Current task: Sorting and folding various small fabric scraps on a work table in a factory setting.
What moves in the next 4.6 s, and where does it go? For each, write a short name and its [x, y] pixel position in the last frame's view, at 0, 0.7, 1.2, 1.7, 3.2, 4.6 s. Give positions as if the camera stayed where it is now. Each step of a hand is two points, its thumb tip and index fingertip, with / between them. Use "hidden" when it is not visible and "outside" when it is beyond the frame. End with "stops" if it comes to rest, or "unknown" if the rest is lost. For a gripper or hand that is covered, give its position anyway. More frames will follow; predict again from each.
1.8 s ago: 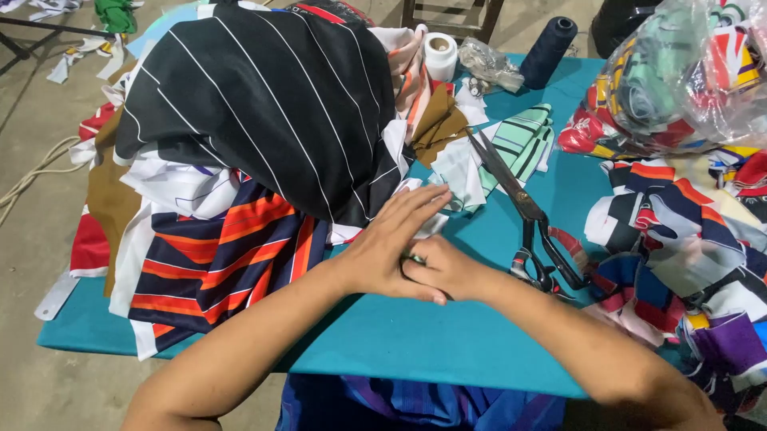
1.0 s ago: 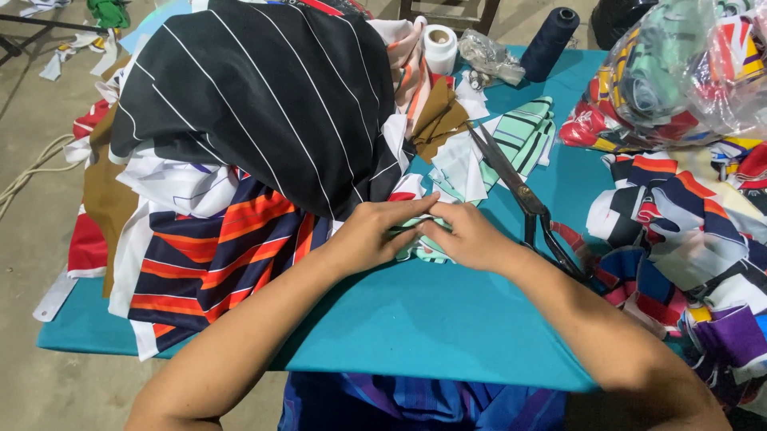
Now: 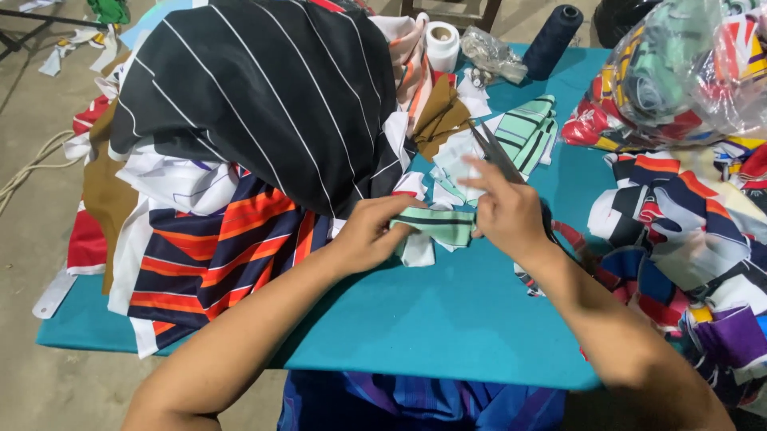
mint green fabric strip with black stripe: [434, 227] [419, 241] [402, 247] [406, 248] [444, 200] [433, 208]
left hand: [411, 217]/[429, 216] [415, 225]/[404, 238] [392, 223]/[413, 231] [384, 223]/[411, 222] [393, 226]/[408, 206] [382, 202]/[388, 195]
right hand: [488, 194]/[465, 164] [450, 224]/[435, 218] [434, 245]/[420, 239] [443, 231]/[440, 232] [488, 197]/[483, 184] [491, 199]/[483, 195]

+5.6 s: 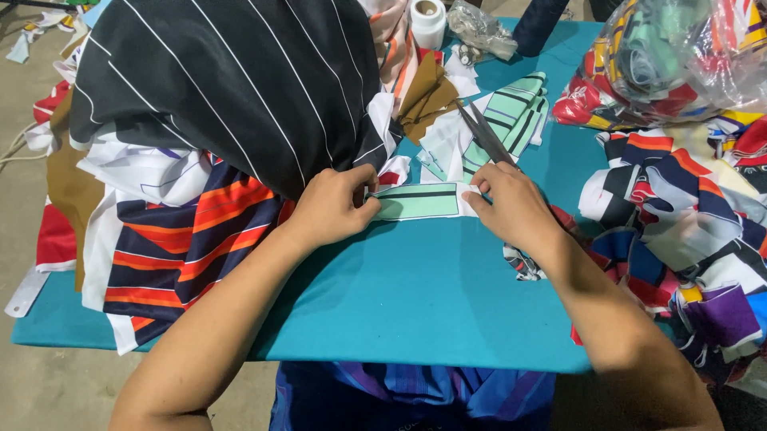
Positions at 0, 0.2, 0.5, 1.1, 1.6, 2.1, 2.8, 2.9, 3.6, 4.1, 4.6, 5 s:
mint green fabric strip with black stripe: [418, 201] [419, 196] [439, 175] [465, 169] [461, 183] [470, 178] [482, 185] [481, 188] [442, 206] [422, 234] [423, 241] [420, 247]
left hand: [371, 201]/[375, 196] [372, 200]/[377, 195] [383, 204]/[388, 178] [393, 198]/[395, 197] [395, 217]/[395, 201] [388, 232]/[399, 222] [405, 242]/[407, 246] [406, 248]/[404, 251] [413, 271]/[426, 257] [401, 219]/[389, 228] [408, 244]/[406, 247] [407, 249]/[400, 241]
right hand: [474, 195]/[475, 186] [475, 185]/[474, 176] [493, 155]/[498, 142] [545, 116]/[546, 113] [531, 145]/[539, 133] [543, 133]/[546, 126] [551, 132]/[552, 121] [548, 126]/[545, 117] [469, 155]/[455, 148] [405, 257]/[402, 255] [464, 193]/[461, 181] [439, 204]/[447, 196]

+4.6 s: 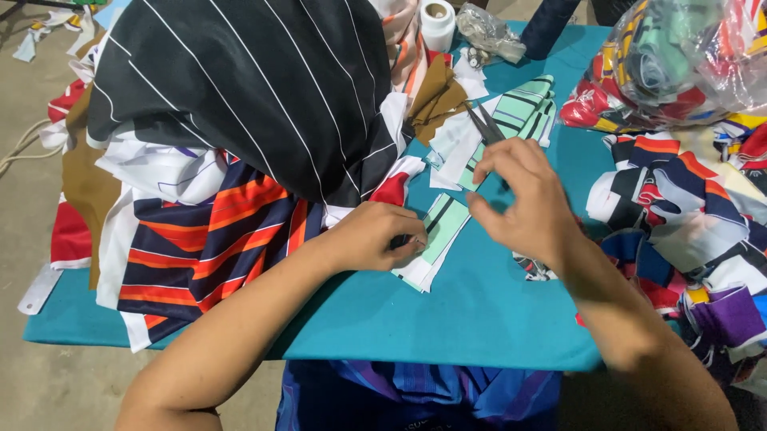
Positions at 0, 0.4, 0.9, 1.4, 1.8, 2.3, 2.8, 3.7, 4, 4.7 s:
mint green fabric strip with black stripe: [435, 241] [431, 247] [430, 241] [436, 205] [441, 206] [432, 212] [432, 209] [432, 207] [435, 216] [437, 214]
left hand: [420, 244]/[419, 247] [419, 249]/[411, 241] [429, 231]/[430, 213] [408, 203]/[411, 197] [412, 208]/[418, 190] [411, 207]/[420, 185] [407, 203]/[420, 176] [415, 207]/[423, 185] [408, 217]/[429, 200] [405, 214]/[426, 197]
right hand: [476, 194]/[474, 182] [450, 205]/[457, 197] [455, 207]/[450, 202] [489, 190]/[475, 184] [483, 195]/[469, 190] [418, 239]/[432, 225] [422, 228]/[420, 217] [415, 229]/[410, 224] [450, 214]/[432, 172] [460, 209]/[457, 211]

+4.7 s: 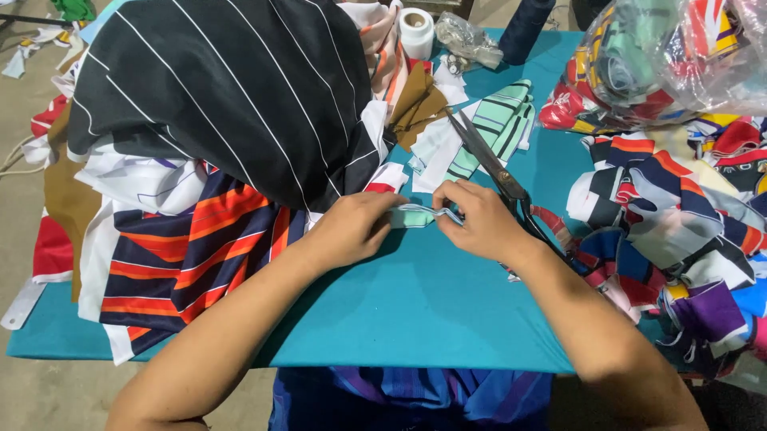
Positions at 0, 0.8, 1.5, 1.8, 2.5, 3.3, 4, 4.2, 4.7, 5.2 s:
mint green fabric strip with black stripe: [418, 217] [420, 209] [430, 229] [432, 226] [417, 239] [414, 246] [416, 236] [413, 233] [414, 226] [410, 220]
left hand: [387, 218]/[407, 201] [378, 212]/[386, 204] [409, 250]/[416, 230] [411, 251]/[419, 241] [404, 235]/[405, 214] [415, 244]/[426, 201] [407, 229]/[408, 220] [404, 220]/[406, 213] [405, 221]/[410, 205] [403, 220]/[411, 202]
right hand: [442, 212]/[438, 214] [449, 206]/[439, 200] [455, 201]/[452, 197] [460, 190]/[454, 186] [425, 222]/[423, 223] [418, 233]/[416, 230] [423, 228]/[417, 224] [421, 222]/[411, 212] [427, 217]/[413, 206] [419, 224]/[427, 198]

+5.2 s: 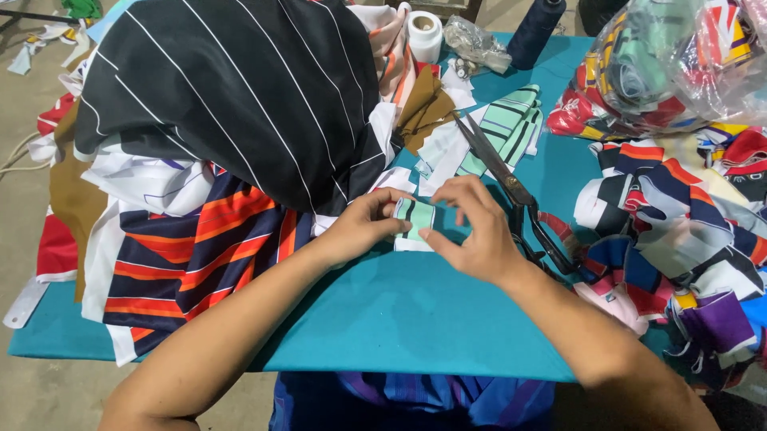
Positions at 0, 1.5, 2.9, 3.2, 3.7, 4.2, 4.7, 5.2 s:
mint green fabric strip with black stripe: [415, 225] [417, 233] [413, 224] [409, 223] [425, 219] [426, 213] [417, 227] [415, 227]
left hand: [407, 225]/[415, 207] [412, 230]/[417, 202] [407, 226]/[414, 223] [409, 226]/[413, 223] [415, 226]/[427, 214] [418, 228]/[421, 218] [407, 219]/[411, 205] [401, 209]/[410, 205]
right hand: [424, 230]/[432, 204] [426, 221]/[424, 216] [430, 218]/[427, 220] [417, 228]/[414, 223] [439, 199]/[442, 191] [435, 198]/[428, 203] [421, 221]/[421, 210] [431, 221]/[416, 211]

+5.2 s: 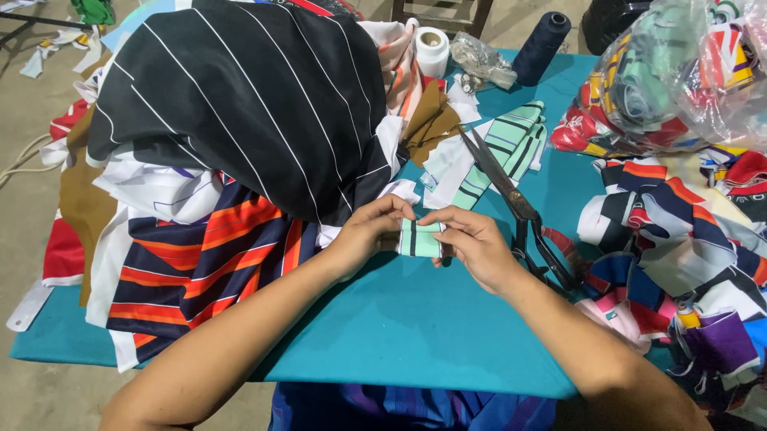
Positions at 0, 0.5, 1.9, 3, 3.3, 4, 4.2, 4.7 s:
mint green fabric strip with black stripe: [421, 238] [423, 235] [425, 224] [553, 167] [566, 163] [665, 237] [675, 253] hidden
left hand: [408, 220]/[416, 217] [410, 232]/[416, 215] [413, 233]/[418, 218] [538, 215]/[531, 192] [536, 217]/[527, 195] [535, 218]/[532, 194] [538, 219]/[535, 193] [541, 219]/[537, 198]
right hand: [436, 233]/[422, 222] [429, 237]/[422, 219] [428, 235]/[423, 222] [549, 166]/[557, 162] [553, 163]/[572, 162] [638, 254]/[644, 228] [651, 269]/[644, 232] [696, 216]/[703, 175]

